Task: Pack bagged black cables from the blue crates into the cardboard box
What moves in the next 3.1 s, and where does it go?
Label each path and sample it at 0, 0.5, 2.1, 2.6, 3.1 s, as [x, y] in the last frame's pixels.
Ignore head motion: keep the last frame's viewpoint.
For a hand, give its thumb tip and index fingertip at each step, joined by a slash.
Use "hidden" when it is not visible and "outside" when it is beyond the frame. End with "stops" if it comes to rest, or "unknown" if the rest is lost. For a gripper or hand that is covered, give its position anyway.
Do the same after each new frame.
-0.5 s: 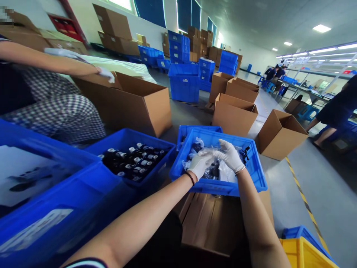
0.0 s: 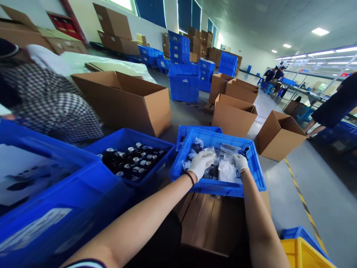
left hand: [216, 155]/[212, 153] [217, 155]/[215, 153] [226, 142]/[226, 147] [227, 182]/[232, 169] [243, 160]/[242, 158]
right hand: [235, 153]/[234, 156] [218, 151]/[218, 152] [257, 170]/[265, 169] [257, 169]/[263, 169] [256, 170]/[261, 171]

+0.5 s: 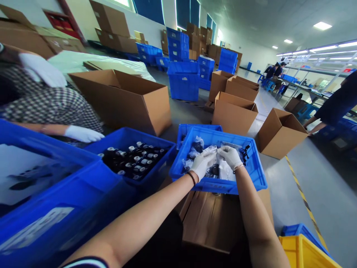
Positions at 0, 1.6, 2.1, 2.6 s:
left hand: [218, 154]/[215, 151] [227, 141]/[227, 146] [227, 181]/[232, 167] [244, 158]/[243, 157]
right hand: [218, 150]/[218, 151] [258, 168]/[265, 168] [257, 167]/[263, 167] [257, 168]/[262, 169]

